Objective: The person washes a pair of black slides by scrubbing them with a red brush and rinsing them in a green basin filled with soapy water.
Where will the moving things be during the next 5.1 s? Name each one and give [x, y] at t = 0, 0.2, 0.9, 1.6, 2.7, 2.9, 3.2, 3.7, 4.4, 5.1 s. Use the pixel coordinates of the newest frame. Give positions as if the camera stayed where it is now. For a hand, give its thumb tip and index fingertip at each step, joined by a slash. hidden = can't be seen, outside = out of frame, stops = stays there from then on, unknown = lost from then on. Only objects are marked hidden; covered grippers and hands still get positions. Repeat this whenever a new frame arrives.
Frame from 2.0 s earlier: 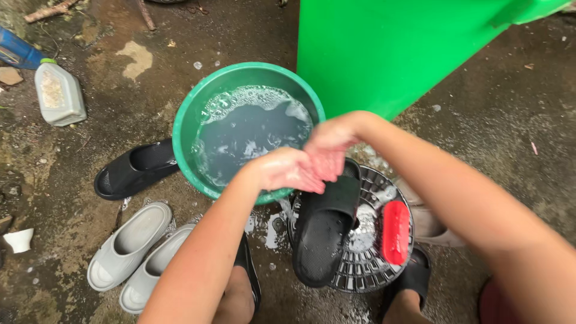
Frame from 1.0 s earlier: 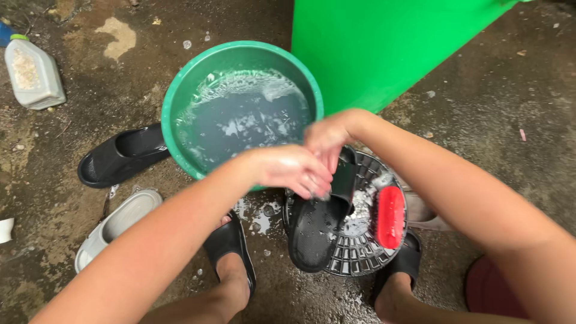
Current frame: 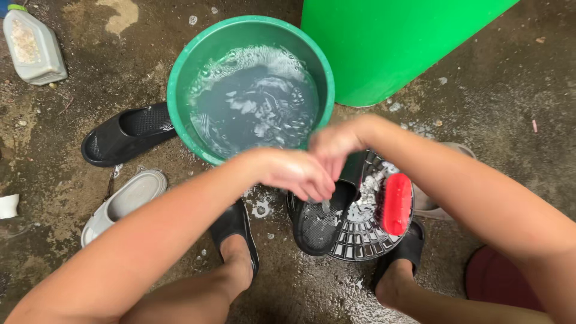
black slide sandal: [328, 200] [328, 200] [328, 200] [328, 200] [328, 200] [328, 200] [328, 200] [333, 199] [340, 225] [352, 236]
red scrub brush: [396, 204] [396, 204] [396, 204] [396, 204] [396, 204] [396, 204] [396, 204] [401, 218] [448, 258] [371, 238]
left hand: [331, 188]/[335, 197] [316, 183]/[313, 190] [310, 171]/[316, 181] [242, 119]/[239, 126] [254, 124]/[254, 130] [296, 118]/[305, 131] [347, 165]/[348, 168] [367, 181]/[348, 149] [313, 187]/[308, 194] [338, 273]/[331, 209]
right hand: [311, 168]/[315, 179] [316, 176]/[314, 181] [304, 152]/[311, 166] [280, 105]/[286, 111] [273, 116]/[283, 116] [289, 120]/[296, 132] [347, 152]/[343, 163] [391, 205]/[390, 210] [424, 247]/[434, 234] [365, 244]/[360, 235]

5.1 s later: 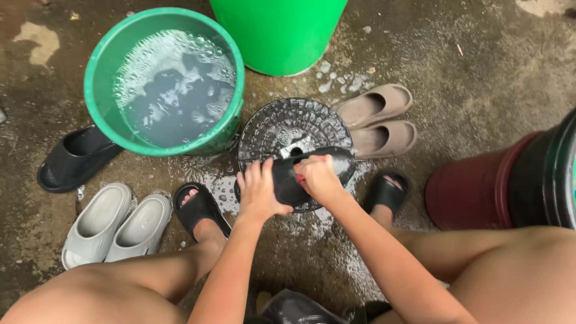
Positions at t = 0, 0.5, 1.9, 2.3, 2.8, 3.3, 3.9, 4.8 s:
red scrub brush: [301, 173] [320, 162] [345, 146] [350, 141] [315, 166] [364, 167] [324, 169] [330, 157]
right hand: [307, 183]/[300, 177] [325, 172]/[314, 158] [339, 158]/[348, 141] [339, 144]/[362, 147] [307, 179]/[320, 157] [354, 172]/[371, 158] [319, 179]/[333, 158] [327, 161]/[336, 146]

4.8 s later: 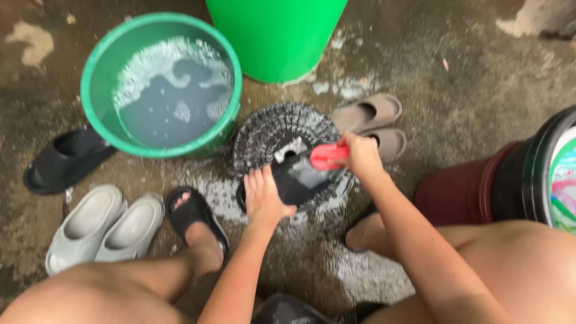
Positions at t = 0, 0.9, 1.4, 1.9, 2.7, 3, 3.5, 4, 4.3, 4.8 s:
black slide sandal: [292, 181] [296, 178] [295, 177] [296, 176] [268, 171] [245, 178] [253, 167] [247, 179] [246, 174] [242, 180]
red scrub brush: [331, 157] [320, 150] [353, 147] [369, 162] [353, 156] [269, 153] [337, 152] [329, 150] [329, 155] [316, 147]
left hand: [294, 208]/[266, 164] [296, 207]/[266, 162] [293, 209]/[266, 163] [285, 193]/[247, 170] [277, 189]/[266, 177] [266, 190]/[252, 178] [260, 191]/[243, 189] [254, 197]/[238, 195] [246, 195]/[239, 190] [236, 195]/[229, 190]
right hand: [328, 161]/[338, 147] [319, 156]/[335, 145] [351, 148]/[361, 142] [362, 161]/[381, 158] [346, 157]/[358, 143] [264, 176]/[277, 138] [315, 161]/[327, 143] [315, 154]/[327, 135] [319, 157]/[334, 148] [310, 148]/[323, 134]

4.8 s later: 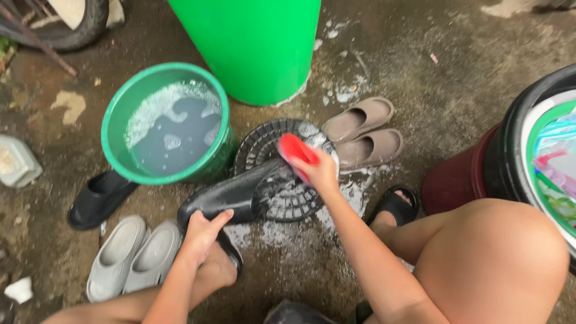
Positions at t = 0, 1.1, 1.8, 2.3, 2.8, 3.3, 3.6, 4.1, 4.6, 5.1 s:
black slide sandal: [236, 194] [246, 195] [225, 198] [262, 192] [306, 180] [299, 166] [293, 144] [274, 173] [266, 175] [244, 177]
red scrub brush: [298, 156] [322, 173] [329, 168] [319, 159] [341, 158] [342, 150] [318, 126] [281, 134] [247, 135] [279, 137]
left hand: [231, 208]/[225, 204] [232, 221]/[205, 197] [281, 193]/[278, 160] [262, 157]/[257, 148] [309, 163]/[272, 150] [309, 152]/[288, 139] [310, 169]/[278, 140] [276, 183]/[267, 127] [271, 168]/[259, 142] [244, 180]/[227, 151]
right hand: [291, 157]/[303, 143] [316, 172]/[324, 168] [322, 165]/[328, 158] [309, 163]/[323, 146] [334, 157]/[346, 149] [338, 147]/[345, 138] [294, 166]/[327, 112] [283, 183]/[291, 115] [247, 164]/[253, 120] [265, 152]/[271, 116]

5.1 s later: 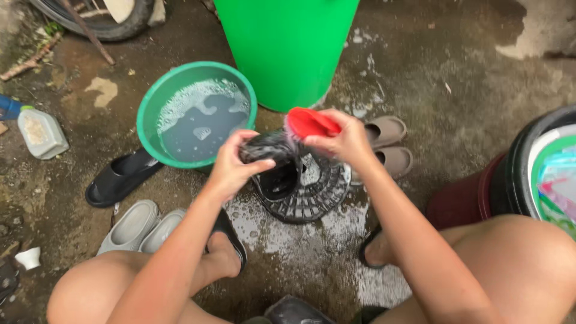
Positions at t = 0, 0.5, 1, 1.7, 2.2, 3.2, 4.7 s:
black slide sandal: [273, 162] [253, 170] [253, 173] [241, 175] [251, 182] [248, 184] [239, 195]
red scrub brush: [312, 126] [309, 157] [287, 146] [298, 162] [314, 166] [278, 152] [315, 174]
left hand: [273, 164]/[260, 136] [233, 181]/[226, 150] [228, 186]/[225, 153] [216, 188]/[215, 157] [218, 196]/[221, 166] [216, 197]/[219, 171] [200, 221]/[193, 198]
right hand: [300, 137]/[306, 108] [293, 162]/[298, 138] [282, 160]/[291, 136] [286, 175]/[301, 149] [292, 170]/[305, 159] [272, 165]/[281, 147] [301, 171]/[314, 157]

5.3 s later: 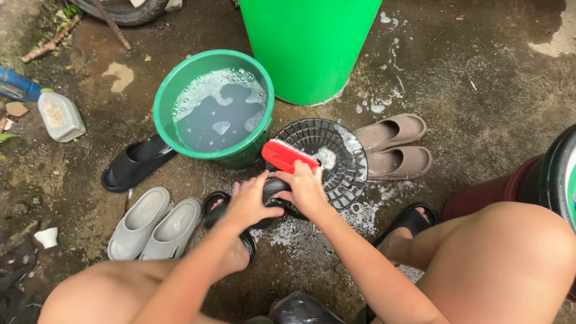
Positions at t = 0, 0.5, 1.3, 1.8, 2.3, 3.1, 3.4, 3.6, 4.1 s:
black slide sandal: [268, 198] [265, 211] [268, 198] [267, 200] [262, 213] [266, 197] [265, 194] [265, 170] [261, 184]
red scrub brush: [289, 157] [261, 177] [300, 167] [287, 163] [258, 180] [302, 177] [322, 164] [338, 144] [239, 146]
left hand: [280, 214]/[266, 171] [272, 185]/[268, 171] [267, 195]/[263, 176] [264, 195]/[260, 178] [266, 189]/[262, 174] [266, 191]/[263, 175] [270, 182]/[271, 164] [262, 156]/[261, 136] [245, 162]/[253, 145]
right hand: [280, 200]/[277, 176] [260, 198]/[265, 163] [291, 183]/[299, 163] [282, 176]/[293, 157] [263, 199]/[273, 168] [295, 183]/[306, 171] [317, 166]/[322, 156] [336, 143]/[340, 131] [238, 171]/[250, 125]

